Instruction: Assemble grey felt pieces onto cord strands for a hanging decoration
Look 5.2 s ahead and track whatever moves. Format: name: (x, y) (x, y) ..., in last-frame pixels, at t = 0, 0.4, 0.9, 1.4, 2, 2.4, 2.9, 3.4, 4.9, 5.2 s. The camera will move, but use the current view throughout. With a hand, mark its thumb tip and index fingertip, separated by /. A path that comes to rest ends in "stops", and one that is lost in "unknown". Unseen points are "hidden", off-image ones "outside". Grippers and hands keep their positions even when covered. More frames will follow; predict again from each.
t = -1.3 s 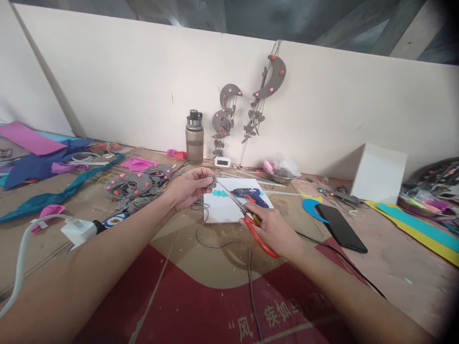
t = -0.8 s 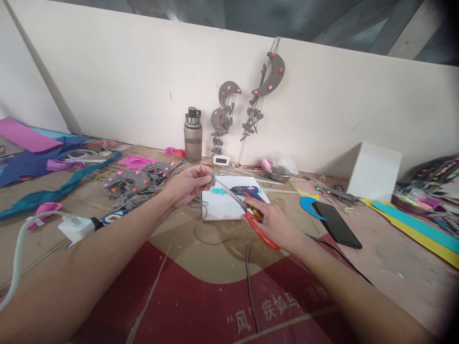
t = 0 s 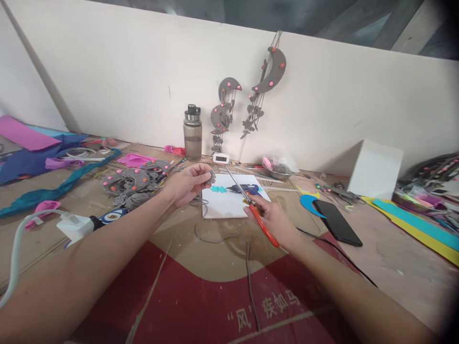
scissors with red and yellow handles: (250, 204) (247, 203) (258, 196) (246, 207) (244, 206) (245, 205) (245, 205) (245, 204) (247, 206) (249, 202)
small grey felt piece: (212, 177) (214, 174) (225, 189) (224, 185) (224, 188) (224, 187) (223, 187) (222, 186) (220, 183) (221, 182)
left hand: (211, 176)/(210, 172) (214, 177)/(210, 171) (226, 195)/(223, 184) (230, 191)/(228, 185) (235, 196)/(231, 191) (234, 196)/(230, 191) (233, 196)/(229, 192) (231, 196)/(229, 191) (228, 193)/(222, 181) (226, 190)/(220, 181)
right hand: (246, 209)/(242, 203) (244, 211)/(243, 199) (247, 206)/(249, 196) (244, 218)/(244, 200) (240, 217)/(241, 202) (238, 219)/(241, 201) (238, 220)/(241, 202) (239, 219)/(241, 202) (241, 218)/(244, 203) (244, 214)/(246, 200)

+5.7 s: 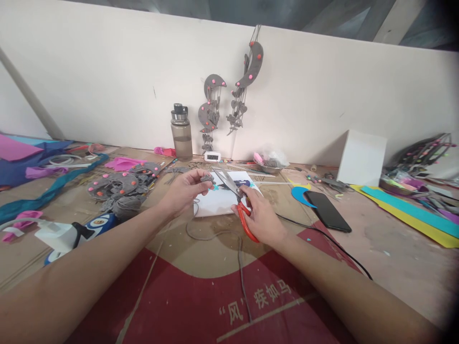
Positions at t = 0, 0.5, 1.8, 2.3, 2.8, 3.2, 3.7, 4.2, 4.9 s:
small grey felt piece: (207, 179) (210, 177) (206, 176) (207, 178) (203, 177) (202, 169) stops
left hand: (213, 184)/(210, 178) (214, 183)/(212, 171) (208, 177)/(207, 177) (205, 178)/(206, 170) (211, 180)/(205, 172) (205, 173)/(203, 180) stops
right hand: (234, 207)/(237, 191) (238, 205)/(240, 191) (239, 206)/(236, 193) (240, 207)/(236, 195) (237, 212)/(234, 202) (240, 207)/(237, 196) stops

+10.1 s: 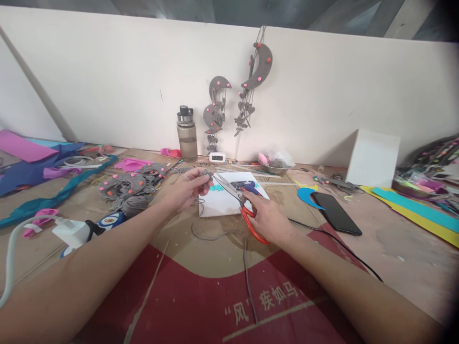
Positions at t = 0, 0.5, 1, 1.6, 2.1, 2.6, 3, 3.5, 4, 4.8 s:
scissors with red and yellow handles: (242, 200) (242, 200) (242, 200) (243, 199) (243, 195) (244, 196) (245, 198) (245, 198) (247, 198) (249, 193)
left hand: (209, 177)/(208, 178) (212, 179)/(208, 181) (211, 181)/(207, 184) (212, 179)/(208, 187) (216, 183)/(210, 186) (217, 187)/(215, 187) (215, 187)/(213, 188) (216, 188)/(214, 185) (215, 183)/(213, 186) (218, 183)/(217, 173)

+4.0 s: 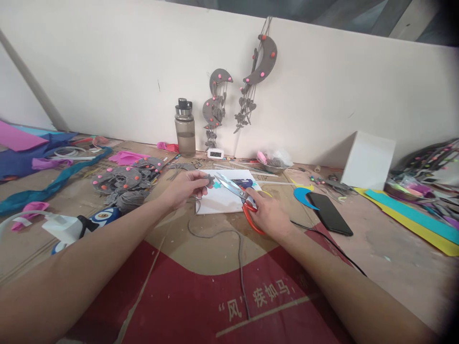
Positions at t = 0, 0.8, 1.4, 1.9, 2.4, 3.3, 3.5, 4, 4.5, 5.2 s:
small grey felt piece: (210, 181) (210, 176) (207, 173) (211, 175) (229, 199) (213, 176) (213, 174) (217, 180) stops
left hand: (213, 181)/(210, 184) (215, 181)/(215, 171) (209, 170)/(209, 165) (213, 177)/(211, 170) (235, 205)/(231, 200) (213, 175)/(214, 171) (214, 173)/(215, 169) (225, 183)/(223, 179) (225, 185)/(224, 178) (227, 187)/(225, 183)
right hand: (248, 204)/(245, 191) (246, 201)/(244, 189) (243, 205)/(242, 189) (241, 201)/(242, 189) (233, 206)/(242, 190) (239, 200)/(242, 184) (241, 202)/(241, 190) (247, 207)/(243, 189) stops

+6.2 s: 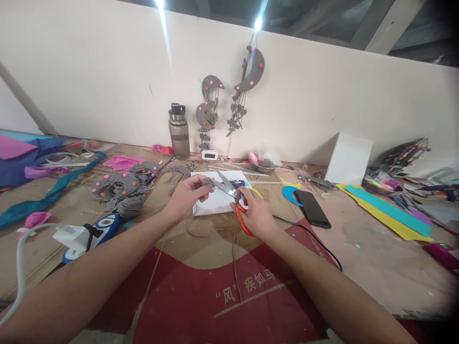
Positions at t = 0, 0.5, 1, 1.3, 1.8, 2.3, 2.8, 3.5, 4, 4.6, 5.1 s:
scissors with red and yellow handles: (237, 197) (244, 192) (243, 195) (250, 193) (253, 191) (235, 198) stops
small grey felt piece: (208, 182) (211, 184) (225, 205) (227, 201) (214, 187) (211, 182) (212, 183) (208, 178) (205, 180) stops
left hand: (214, 188)/(213, 187) (216, 192)/(216, 182) (226, 212)/(225, 198) (225, 206)/(221, 205) (215, 190)/(212, 184) (212, 185)/(210, 178) (215, 188)/(213, 181) (210, 183)/(205, 176) (212, 188)/(206, 174) (210, 187)/(204, 176) (208, 185)/(204, 182)
right hand: (234, 204)/(236, 192) (234, 200)/(238, 189) (231, 206)/(234, 192) (235, 202)/(240, 190) (243, 193)/(244, 189) (235, 207)/(234, 193) (237, 207)/(236, 192) (238, 202)/(238, 191) (245, 202)/(242, 192) (244, 206)/(239, 195) (241, 204)/(238, 193)

